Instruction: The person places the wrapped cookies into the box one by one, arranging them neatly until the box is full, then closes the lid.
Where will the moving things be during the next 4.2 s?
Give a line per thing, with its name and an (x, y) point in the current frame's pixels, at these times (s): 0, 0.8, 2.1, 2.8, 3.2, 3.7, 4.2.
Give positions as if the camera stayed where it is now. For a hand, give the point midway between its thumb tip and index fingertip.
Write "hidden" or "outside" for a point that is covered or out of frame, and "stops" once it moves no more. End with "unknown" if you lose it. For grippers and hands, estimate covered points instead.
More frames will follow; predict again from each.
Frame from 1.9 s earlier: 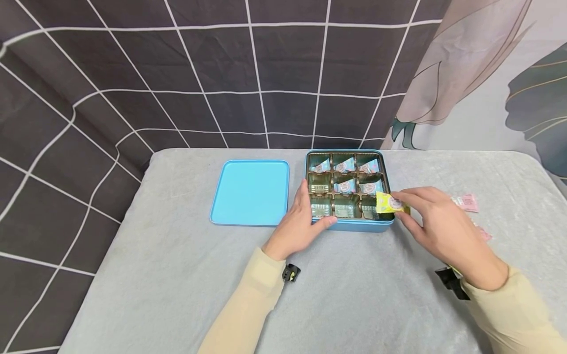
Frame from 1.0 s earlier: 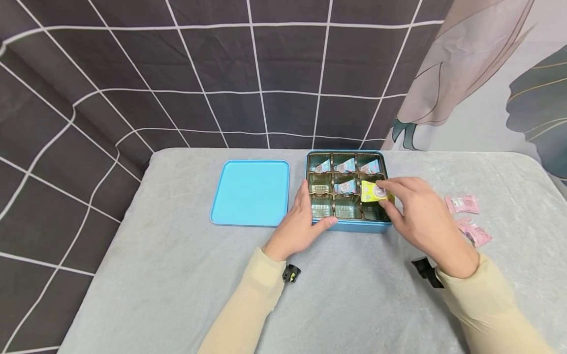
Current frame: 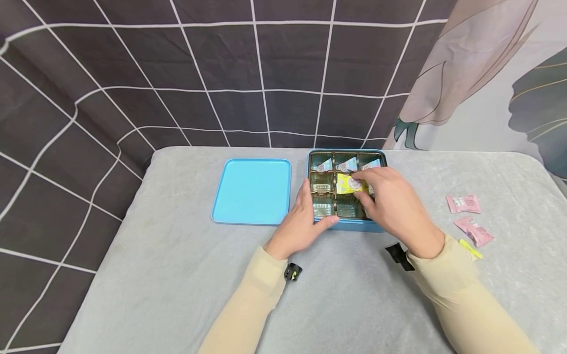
yellow wrapped cookie: (350, 184) (336, 180) (324, 179) (322, 183) stops
right hand: (359, 185) (344, 180) (335, 177) (331, 180) stops

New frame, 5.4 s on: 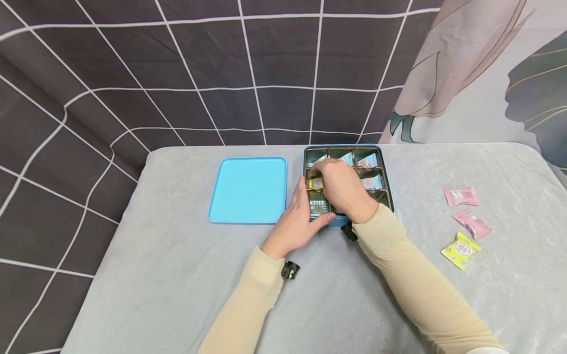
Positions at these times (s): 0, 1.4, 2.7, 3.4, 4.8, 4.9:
right hand: (324, 175) (340, 176) (390, 192) (421, 217) (468, 251) (468, 253)

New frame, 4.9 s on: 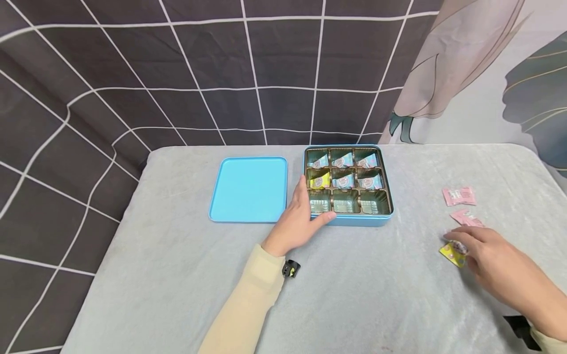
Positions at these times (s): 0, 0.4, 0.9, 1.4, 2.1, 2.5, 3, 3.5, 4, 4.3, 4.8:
yellow wrapped cookie: (455, 252) (455, 254) (456, 254) (458, 252) (454, 250) (442, 241) (417, 215) (378, 183) (337, 187) (335, 186) (328, 189)
right hand: (466, 252) (462, 256) (467, 254) (466, 258) (464, 259) (453, 248) (429, 222) (388, 186) (346, 189) (342, 190) (335, 192)

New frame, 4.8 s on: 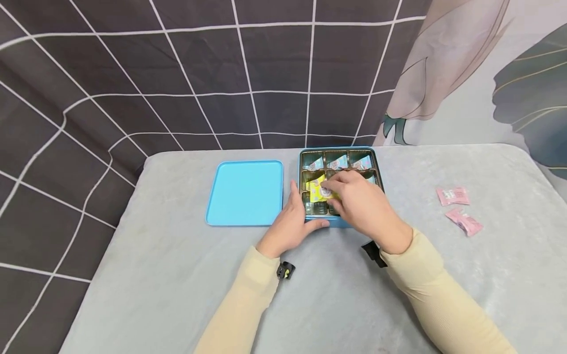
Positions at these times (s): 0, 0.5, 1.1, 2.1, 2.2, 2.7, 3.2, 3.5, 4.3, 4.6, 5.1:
yellow wrapped cookie: (322, 191) (317, 197) (314, 203) stops
right hand: (330, 193) (325, 197) (320, 205) (317, 203) (317, 203) (318, 201) (318, 200) (319, 199) (334, 186) (343, 180) (364, 168)

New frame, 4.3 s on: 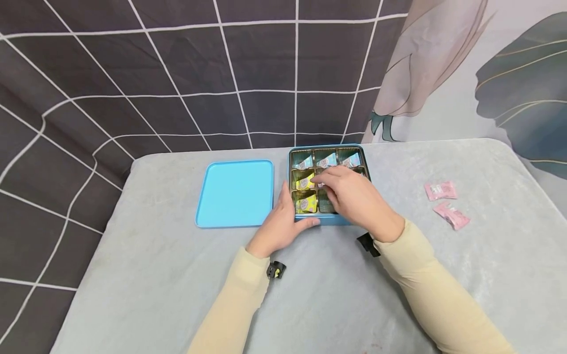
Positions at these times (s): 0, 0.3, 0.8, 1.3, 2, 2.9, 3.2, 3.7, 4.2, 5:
pink wrapped cookie: (441, 191) (441, 191) (441, 191) (441, 191) (441, 191) (441, 191) (433, 191) (432, 191) (429, 191) (426, 192)
right hand: (322, 185) (331, 178) (351, 166) (384, 171) (415, 180) (433, 184) (440, 191) (442, 192) (437, 191) (431, 192)

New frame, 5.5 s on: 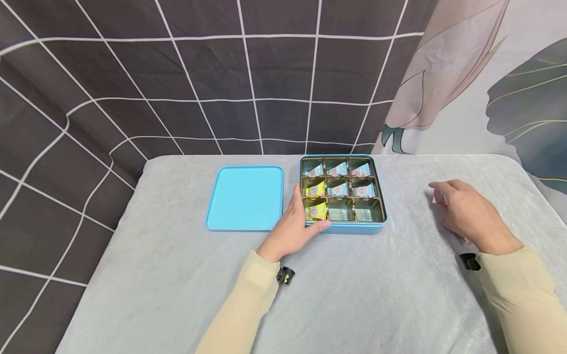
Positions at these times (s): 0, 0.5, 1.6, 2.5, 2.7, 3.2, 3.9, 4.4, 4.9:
pink wrapped cookie: (439, 198) (439, 193) (428, 188) (424, 187) (422, 184) (413, 184) (395, 186) (387, 189) (377, 193)
right hand: (443, 198) (442, 192) (438, 187) (433, 189) (432, 187) (426, 184) (408, 188) (397, 190) (386, 195)

